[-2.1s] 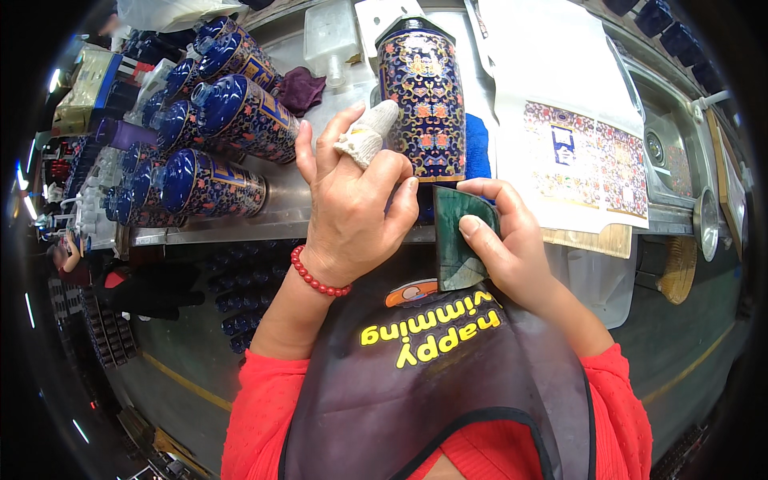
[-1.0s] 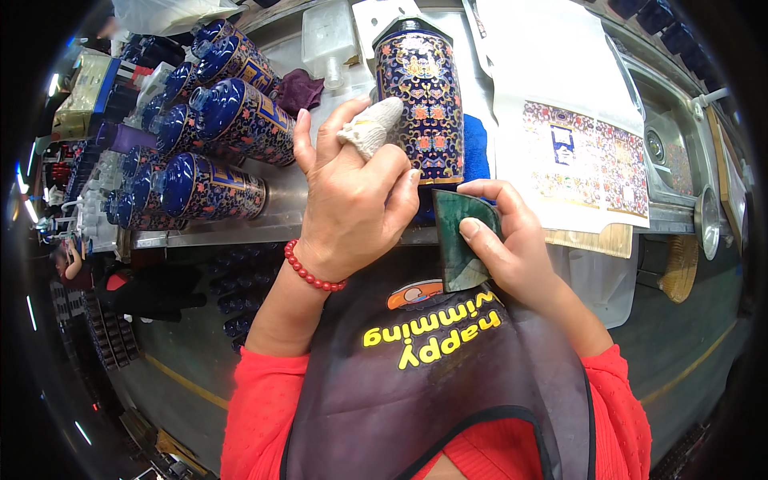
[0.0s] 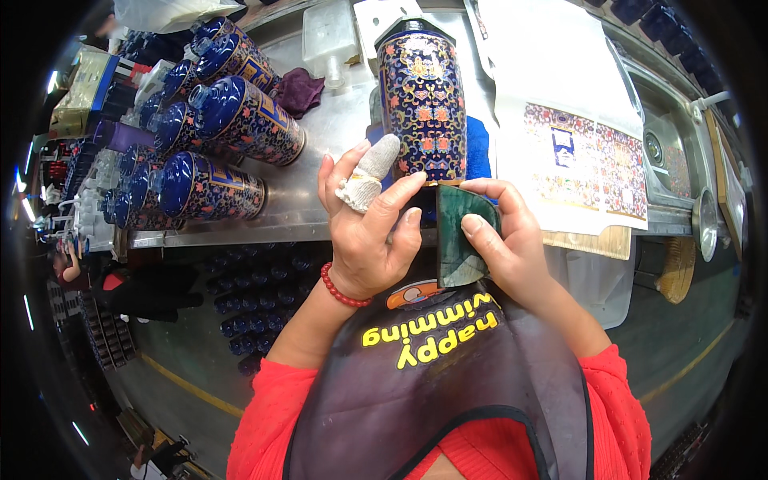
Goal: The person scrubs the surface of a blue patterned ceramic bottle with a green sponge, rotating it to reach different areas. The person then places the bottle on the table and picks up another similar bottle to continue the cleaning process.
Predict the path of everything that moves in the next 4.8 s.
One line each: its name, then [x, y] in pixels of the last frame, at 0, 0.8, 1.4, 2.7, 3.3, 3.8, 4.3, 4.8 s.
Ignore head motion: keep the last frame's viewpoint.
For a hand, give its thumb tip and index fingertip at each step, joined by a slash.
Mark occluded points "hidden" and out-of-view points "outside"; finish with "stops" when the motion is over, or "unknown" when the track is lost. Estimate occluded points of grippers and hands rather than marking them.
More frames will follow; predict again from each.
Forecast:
green scraper sponge: [460, 235] [484, 228] hidden hidden hidden hidden [458, 115] [410, 172]
left hand: [413, 212]/[420, 177] [436, 227]/[428, 179] [429, 221]/[420, 174] [428, 220]/[423, 173] [433, 212]/[413, 146] [433, 194]/[411, 127] [444, 193]/[458, 156] [447, 202]/[383, 119]
right hand: [464, 220]/[460, 188] [488, 219]/[489, 179] [491, 212]/[461, 170] [477, 214]/[446, 176] [483, 192]/[451, 141] [484, 179]/[456, 122] [456, 117]/[451, 88] [425, 145]/[399, 136]

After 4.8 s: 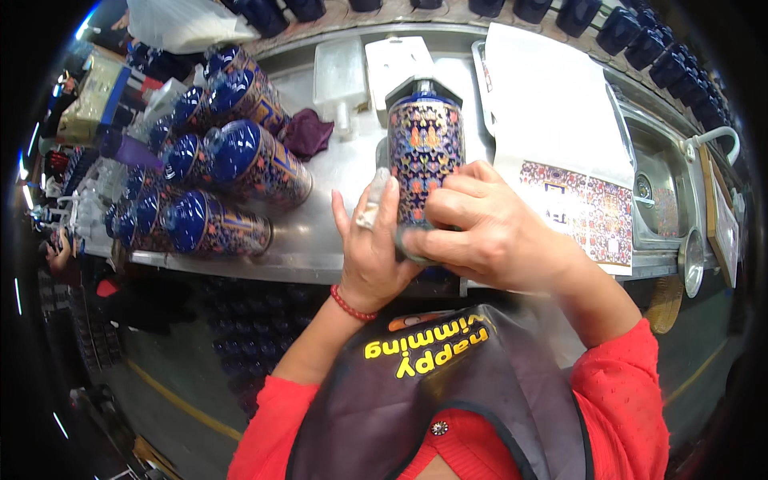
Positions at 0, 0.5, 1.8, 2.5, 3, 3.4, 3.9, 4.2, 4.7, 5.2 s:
green scraper sponge: [414, 242] [466, 170] [453, 107] [425, 242] [480, 93] [473, 125] [446, 225] [497, 219] [478, 223] [477, 234]
left hand: [443, 257]/[390, 179] [431, 271]/[422, 226] [434, 253]/[382, 183] [432, 251]/[384, 182] [430, 254]/[380, 181] [428, 254]/[378, 183] [436, 253]/[381, 173] [433, 254]/[377, 172] [421, 249]/[388, 186] [416, 257]/[422, 224]
right hand: [429, 216]/[407, 210] [464, 181]/[466, 158] [453, 144]/[456, 133] [440, 208]/[437, 202] [460, 116]/[463, 102] [462, 128]/[463, 120] [469, 246]/[460, 231] [486, 234]/[487, 214] [478, 213]/[476, 201] [477, 254]/[453, 226]

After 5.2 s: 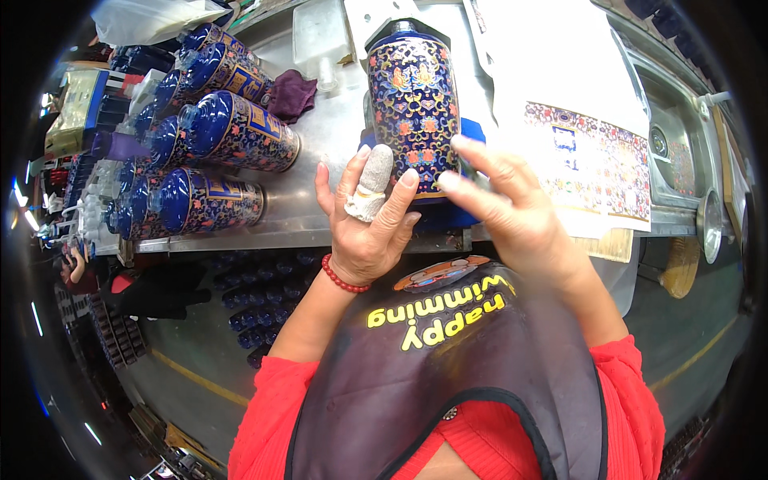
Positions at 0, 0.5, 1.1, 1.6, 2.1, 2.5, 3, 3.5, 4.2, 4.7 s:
green scraper sponge: [477, 181] [477, 192] [479, 186] [483, 194] [479, 195] [477, 195] [477, 195] [493, 197] [485, 193] hidden
left hand: [414, 211]/[416, 173] [413, 209]/[421, 176] [411, 212]/[425, 188] [404, 216]/[419, 196] [401, 217]/[412, 192] [407, 216]/[413, 190] [403, 213]/[418, 193] [418, 212]/[418, 179] [421, 236]/[421, 194] [412, 145]/[386, 73]
right hand: [480, 204]/[447, 172] [475, 216]/[436, 193] [484, 211]/[445, 182] [480, 217]/[444, 193] [472, 222]/[438, 196] [467, 220]/[434, 198] [472, 221]/[436, 198] [483, 219]/[455, 192] [480, 218]/[453, 192] [460, 151]/[443, 90]

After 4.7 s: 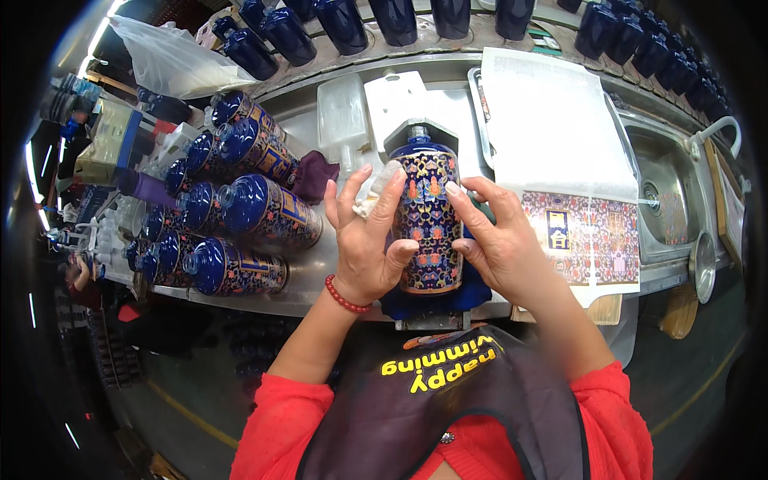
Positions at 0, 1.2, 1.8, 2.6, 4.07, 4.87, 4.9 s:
left hand: [422, 247]/[403, 177] [440, 239]/[397, 157] [431, 236]/[387, 160] [436, 232]/[393, 154] [458, 254]/[413, 148] [443, 237]/[403, 154] [443, 238]/[404, 154]
right hand: [462, 244]/[450, 194] [453, 221]/[443, 164] [452, 217]/[442, 164] [450, 219]/[442, 164] [445, 205]/[434, 152] [442, 195]/[432, 156] [440, 195]/[431, 156]

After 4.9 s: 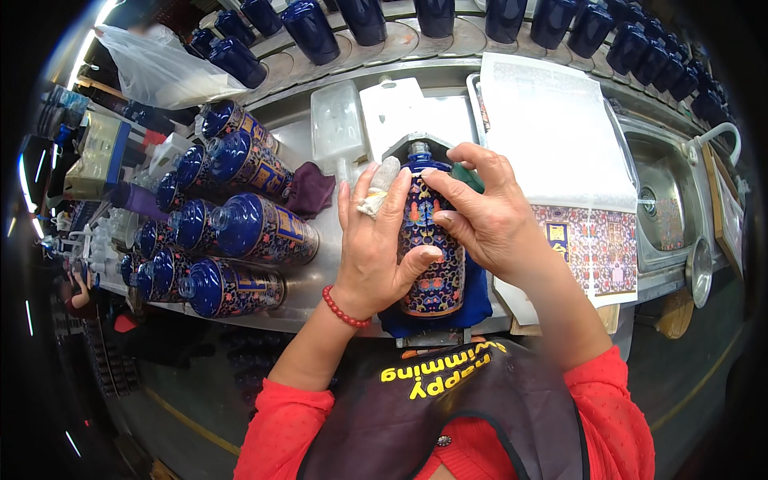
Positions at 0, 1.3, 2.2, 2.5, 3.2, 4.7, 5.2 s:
green scraper sponge: [468, 180] hidden [443, 268] [473, 215] [482, 207] [482, 228] [480, 228]
left hand: [445, 259]/[404, 172] [465, 260]/[432, 164] [443, 309]/[401, 221] [464, 309]/[413, 216] [474, 310]/[408, 198] [472, 327]/[445, 257] [471, 314]/[415, 220]
right hand: [441, 214]/[432, 174] [452, 222]/[453, 170] [455, 263]/[446, 249] [468, 203]/[470, 195] [475, 198]/[474, 190] [481, 225]/[481, 215] [480, 223]/[479, 215]

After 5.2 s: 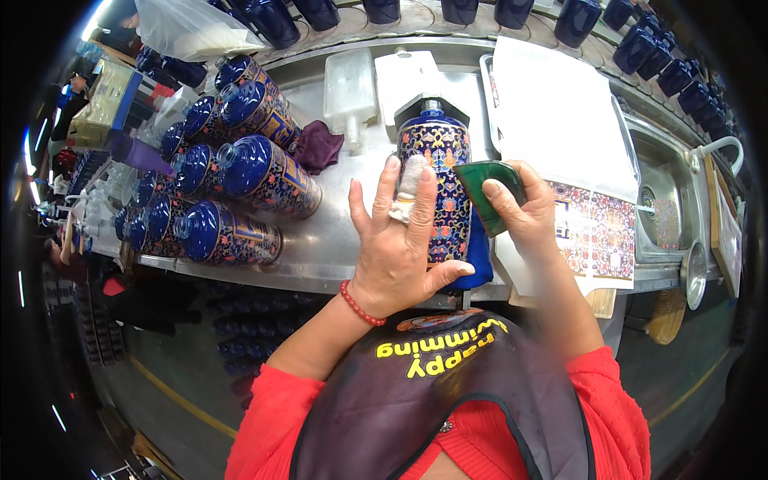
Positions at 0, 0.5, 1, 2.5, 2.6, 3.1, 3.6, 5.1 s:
green scraper sponge: [486, 191] [487, 192] [447, 205] [492, 184] [495, 188] [477, 177] [486, 172] [478, 129]
left hand: [473, 273]/[425, 171] [457, 265]/[415, 174] [448, 271]/[399, 190] [452, 288]/[441, 192] [453, 285]/[447, 193] [448, 297]/[438, 225] [457, 247]/[415, 150] [448, 276]/[413, 192]
right hand: [486, 184]/[486, 178] [485, 188]/[486, 179] [472, 222]/[467, 202] [487, 186]/[489, 175] [489, 188]/[492, 177] [476, 184]/[471, 162] [482, 165]/[484, 150] [461, 167]/[451, 146]

